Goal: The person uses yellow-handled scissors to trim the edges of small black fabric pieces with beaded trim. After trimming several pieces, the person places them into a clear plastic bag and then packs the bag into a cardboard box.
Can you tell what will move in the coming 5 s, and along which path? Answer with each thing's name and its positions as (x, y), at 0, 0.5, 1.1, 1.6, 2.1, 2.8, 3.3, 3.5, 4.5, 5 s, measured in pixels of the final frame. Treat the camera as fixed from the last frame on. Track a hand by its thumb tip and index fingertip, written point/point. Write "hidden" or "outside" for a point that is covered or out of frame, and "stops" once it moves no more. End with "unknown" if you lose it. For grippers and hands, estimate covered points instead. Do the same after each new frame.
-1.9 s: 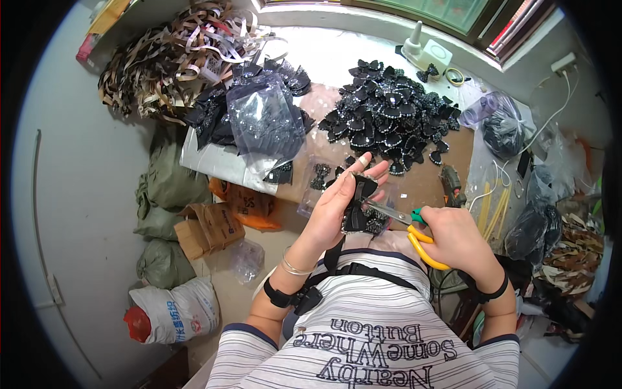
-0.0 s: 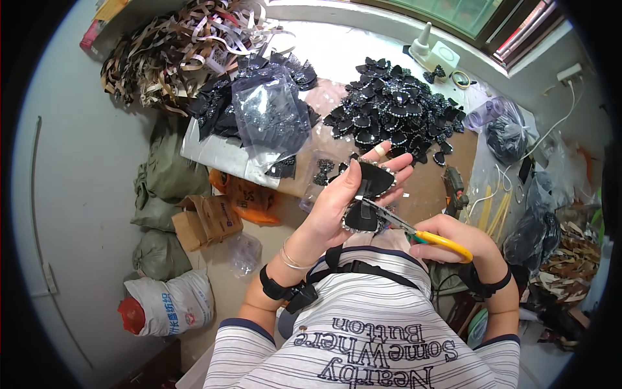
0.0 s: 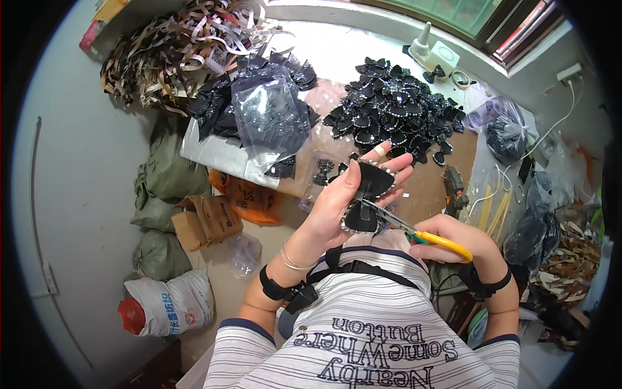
yellow and green handled scissors: (416, 233) (440, 213) (427, 219) (404, 223) (413, 222) (418, 228) (418, 238) (417, 234) (417, 223) (440, 203)
black beaded fabric bow: (367, 196) (392, 133) hidden hidden hidden hidden hidden hidden hidden hidden
black beaded fabric bow: hidden hidden (332, 195) (347, 190) (358, 202) (362, 207) (367, 201) (365, 200) (368, 188) (397, 113)
left hand: (353, 157)/(388, 144) (376, 96)/(395, 96) (332, 203)/(322, 191) (346, 174)/(361, 167) (351, 176)/(374, 169) (353, 176)/(381, 174) (355, 167)/(385, 167) (352, 167)/(383, 165) (354, 152)/(388, 149) (377, 87)/(399, 92)
right hand: (413, 254)/(421, 253) (429, 229)/(437, 236) (415, 233)/(422, 239) (399, 233)/(413, 227) (417, 231)/(431, 223) (412, 243)/(427, 238) (416, 255)/(422, 249) (417, 255)/(422, 249) (416, 245)/(428, 246) (432, 221)/(441, 225)

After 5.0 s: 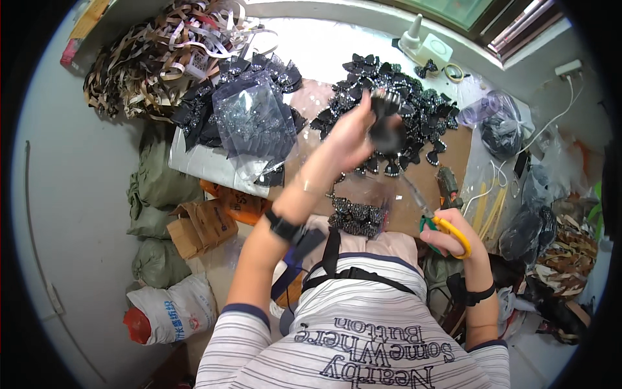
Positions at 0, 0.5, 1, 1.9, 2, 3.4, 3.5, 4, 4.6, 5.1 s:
yellow and green handled scissors: (431, 218) (422, 228) (392, 226) (403, 223) (403, 223) (412, 222) (412, 222) (419, 237) (412, 246) (410, 244)
black beaded fabric bow: hidden (331, 178) (334, 183) (349, 208) (349, 208) (363, 219) (363, 218) (357, 204) (363, 212) (365, 214)
left hand: (362, 94)/(387, 97) (331, 186)/(324, 176) (338, 190)/(333, 188) (337, 207)/(352, 193) (337, 207)/(352, 193) (350, 212)/(366, 203) (349, 211)/(365, 204) (346, 203)/(363, 195) (351, 209)/(368, 200) (349, 212)/(370, 204)
right hand: (423, 237)/(433, 240) (410, 241)/(417, 248) (385, 240)/(393, 241) (407, 233)/(419, 224) (408, 232)/(419, 223) (421, 229)/(431, 221) (421, 230)/(431, 222) (412, 254)/(426, 247) (409, 266)/(427, 259) (407, 265)/(423, 264)

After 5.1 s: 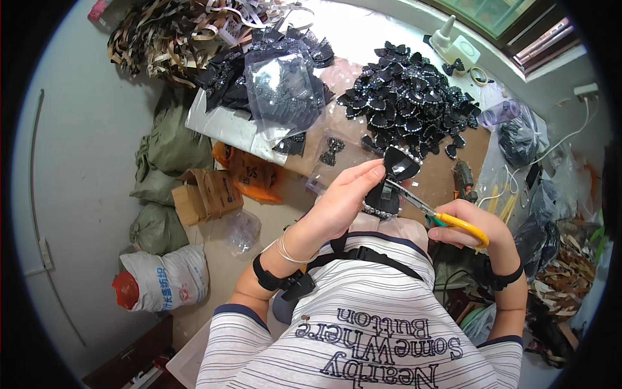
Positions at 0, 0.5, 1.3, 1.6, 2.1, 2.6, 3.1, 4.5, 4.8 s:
yellow and green handled scissors: (435, 215) (435, 215) (430, 212) (403, 188) (402, 191) (410, 186) (417, 194) (429, 212) (436, 205)
black beaded fabric bow: (392, 181) (374, 160) (350, 72) stops
black beaded fabric bow: (331, 150) (331, 150) (339, 160) (351, 160) (349, 176) (357, 179) (367, 179) (381, 177) (389, 154)
left hand: (382, 168)/(402, 167) (370, 145)/(384, 145) (341, 158)/(339, 148) (346, 155)/(356, 153) (336, 169)/(356, 165) (344, 166)/(368, 171) (354, 165)/(377, 170) (369, 162)/(393, 164) (381, 137)/(398, 141)
right hand: (431, 236)/(445, 239) (429, 233)/(443, 236) (417, 223)/(424, 227) (394, 201)/(403, 202) (408, 201)/(418, 188) (423, 190)/(432, 183) (423, 202)/(433, 196) (424, 231)/(438, 234) (427, 223)/(441, 230)

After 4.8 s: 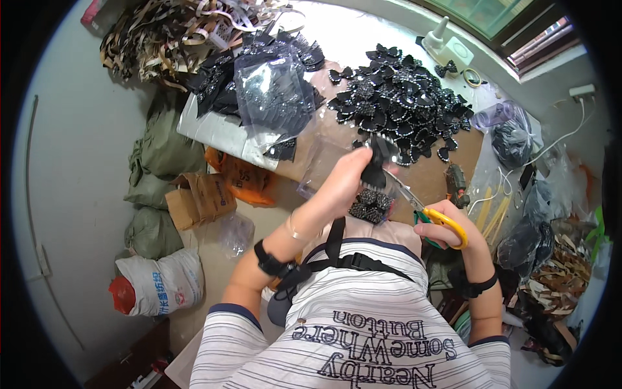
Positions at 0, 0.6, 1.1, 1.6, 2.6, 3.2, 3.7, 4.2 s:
yellow and green handled scissors: (426, 212) (443, 228) (413, 197) (399, 198) (403, 217) (407, 227) (409, 238) (416, 233)
black beaded fabric bow: hidden (349, 193) (356, 193) (357, 187) (348, 200) (360, 207) (357, 194) hidden
left hand: (371, 145)/(388, 147) (354, 189)/(344, 175) (342, 177)/(355, 158) (349, 167)/(366, 149) (338, 166)/(373, 163) (357, 170)/(387, 173) (355, 157)/(382, 160) unknown
right hand: (417, 231)/(430, 237) (431, 237)/(433, 246) (400, 207)/(401, 216) (385, 208)/(389, 210) (405, 229)/(418, 217) (407, 236)/(424, 230) (411, 248)/(421, 240) (414, 251)/(417, 246)

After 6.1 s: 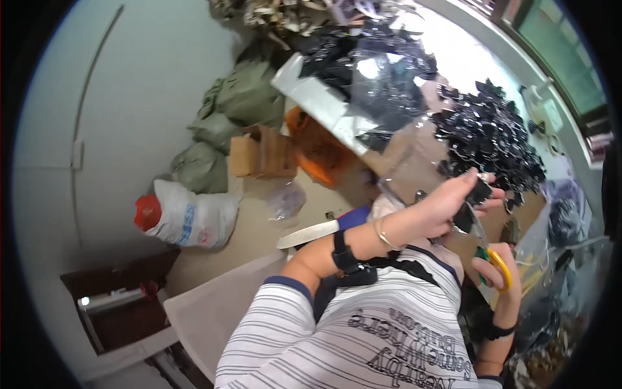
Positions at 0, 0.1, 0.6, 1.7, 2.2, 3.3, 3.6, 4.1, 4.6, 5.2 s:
yellow and green handled scissors: (488, 253) (487, 249) (499, 269) (467, 235) (472, 238) (477, 264) (480, 259) (494, 249) (490, 256) (475, 234)
black beaded fabric bow: hidden hidden hidden (435, 195) (439, 207) (458, 211) (476, 186) (495, 153) hidden hidden
black beaded fabric bow: hidden hidden hidden hidden hidden hidden hidden hidden (420, 197) (447, 186)
left hand: (474, 169)/(493, 180) (473, 157)/(491, 169) (480, 154)/(474, 151) (441, 160)/(461, 165) (446, 166)/(472, 185) (468, 168)/(488, 188) unknown
right hand: (476, 265)/(483, 273) (475, 261)/(482, 270) (487, 269)/(485, 282) (464, 247)/(476, 243) (472, 247)/(485, 244) (471, 280)/(474, 277) (472, 277)/(474, 278) (483, 261)/(485, 273) (480, 261)/(478, 274) (472, 245)/(482, 241)

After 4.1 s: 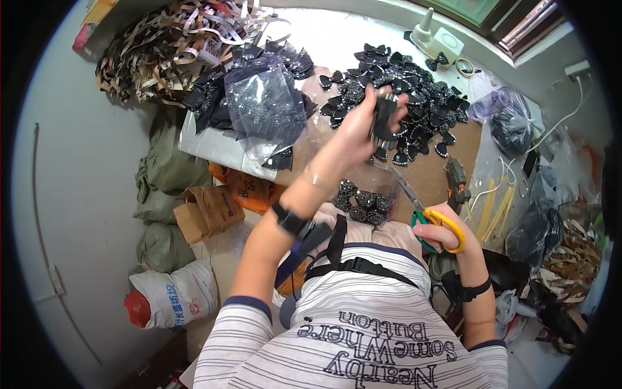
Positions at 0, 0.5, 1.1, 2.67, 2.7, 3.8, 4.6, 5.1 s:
yellow and green handled scissors: (425, 213) (431, 217) (400, 206) (407, 225) (407, 225) (426, 229) (411, 230) (398, 218)
black beaded fabric bow: hidden (349, 189) (345, 178) (355, 188) (354, 187) (350, 163) hidden hidden
left hand: (367, 85)/(393, 92) (350, 193)/(343, 180) (332, 159)/(357, 154) (340, 164)/(370, 159) (339, 164)/(370, 160) (349, 152)/(355, 158) (346, 183)/(348, 181) (336, 182)/(356, 183)
right hand: (416, 230)/(427, 239) (421, 227)/(427, 239) (402, 218)/(412, 209) (405, 240)/(417, 233) (405, 241)/(416, 234) (416, 241)/(426, 245) (404, 241)/(416, 242) (404, 230)/(414, 221)

